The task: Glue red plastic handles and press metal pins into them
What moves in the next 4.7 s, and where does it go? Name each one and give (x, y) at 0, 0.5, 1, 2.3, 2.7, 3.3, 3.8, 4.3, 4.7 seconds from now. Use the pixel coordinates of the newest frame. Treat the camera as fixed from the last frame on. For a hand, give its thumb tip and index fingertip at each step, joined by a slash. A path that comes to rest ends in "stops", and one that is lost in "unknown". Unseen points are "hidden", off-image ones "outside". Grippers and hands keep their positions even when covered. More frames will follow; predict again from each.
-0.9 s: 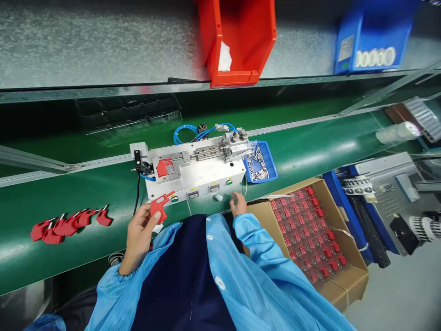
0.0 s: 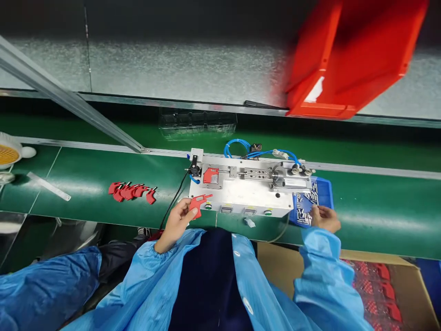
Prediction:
red plastic handle: (197, 204) (200, 209) (192, 209) (214, 172) (209, 172) (207, 179) stops
red plastic handle: (209, 174) (209, 174) (209, 174) (234, 196) stops
small metal pin: hidden (254, 202) (227, 170) hidden hidden hidden hidden hidden hidden
left hand: (199, 206)/(197, 206) (200, 212)/(200, 210) (192, 212)/(194, 209) (212, 178)/(213, 167) (210, 187)/(213, 181) (206, 209)/(206, 209) (206, 209)/(212, 208) (205, 207)/(209, 207) (224, 207)/(230, 198)
right hand: (314, 191)/(320, 208) (255, 204)/(258, 199) (228, 170)/(226, 170) (240, 196)/(238, 195) (238, 192)/(235, 189) (268, 216)/(268, 214) (269, 215)/(268, 214) (269, 214)/(268, 214) (268, 212)/(267, 205)

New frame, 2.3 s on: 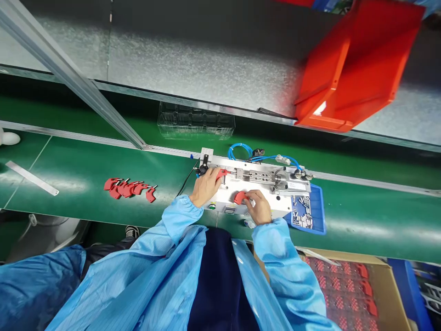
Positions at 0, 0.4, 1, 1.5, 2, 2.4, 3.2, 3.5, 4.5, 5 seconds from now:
red plastic handle: (240, 197) (236, 193) (237, 193) (237, 193) (237, 193) (238, 194) (155, 195) (161, 198) hidden hidden
left hand: (219, 179)/(220, 168) (217, 187)/(219, 182) (209, 209)/(210, 209) (210, 209)/(215, 209) (209, 208)/(212, 207) (230, 207)/(235, 199) (162, 196)/(161, 191) (157, 194)/(154, 189) unknown
right hand: (245, 198)/(242, 196) (242, 194)/(239, 190) (268, 218)/(267, 215) (269, 216)/(268, 215) (269, 215)/(268, 216) (269, 214)/(268, 207) (264, 207)/(266, 203) (263, 209)/(266, 204) (297, 266)/(296, 261) outside

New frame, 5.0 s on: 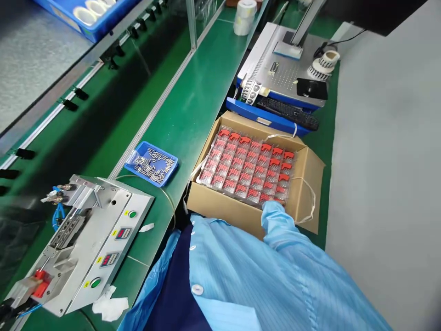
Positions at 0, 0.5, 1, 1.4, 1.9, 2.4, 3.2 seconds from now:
red plastic handle: hidden (241, 181) (87, 297) (29, 324) outside stops
white glue bottle: (147, 227) (147, 227) (147, 227) (138, 218) (64, 255) (42, 267) (63, 260)
right hand: (260, 180)/(265, 176) (238, 163)/(242, 180) (114, 251)/(131, 242) (117, 231)/(132, 220) (15, 290)/(45, 264) outside/(21, 282) (3, 295)/(39, 275)

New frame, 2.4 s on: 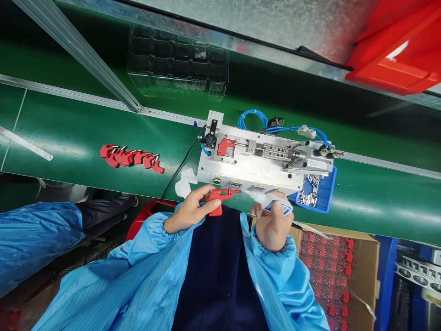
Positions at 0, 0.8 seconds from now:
red plastic handle: (217, 199) (224, 205)
white glue bottle: (273, 202) (279, 217)
left hand: (223, 198)/(219, 199) (233, 206)/(226, 204)
right hand: (275, 198)/(265, 196) (277, 210)/(271, 208)

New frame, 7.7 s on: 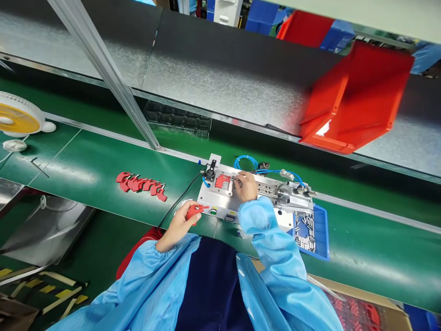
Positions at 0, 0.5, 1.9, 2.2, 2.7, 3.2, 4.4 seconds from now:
red plastic handle: (222, 180) (228, 175) (238, 201) (238, 202) (238, 202) (238, 202) (231, 200)
red plastic handle: (194, 211) (197, 209) (225, 179) (223, 178) (220, 181) stops
left hand: (202, 213)/(199, 207) (201, 210)/(202, 205) (223, 191)/(225, 180) (218, 198)/(222, 187) (208, 215)/(207, 215) (210, 212)/(205, 215) (225, 209)/(231, 206)
right hand: (234, 180)/(230, 177) (232, 175)/(229, 173) (243, 202)/(240, 200) (249, 206)/(248, 202) (264, 231)/(264, 227) (267, 227)/(267, 227) (261, 217)/(269, 213)

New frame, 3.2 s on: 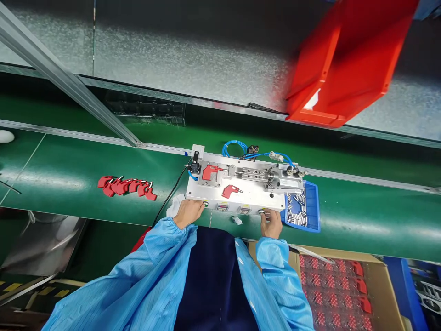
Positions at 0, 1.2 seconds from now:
left hand: (202, 204)/(199, 207) (216, 199)/(223, 195)
right hand: (262, 210)/(261, 210) (254, 202)/(262, 196)

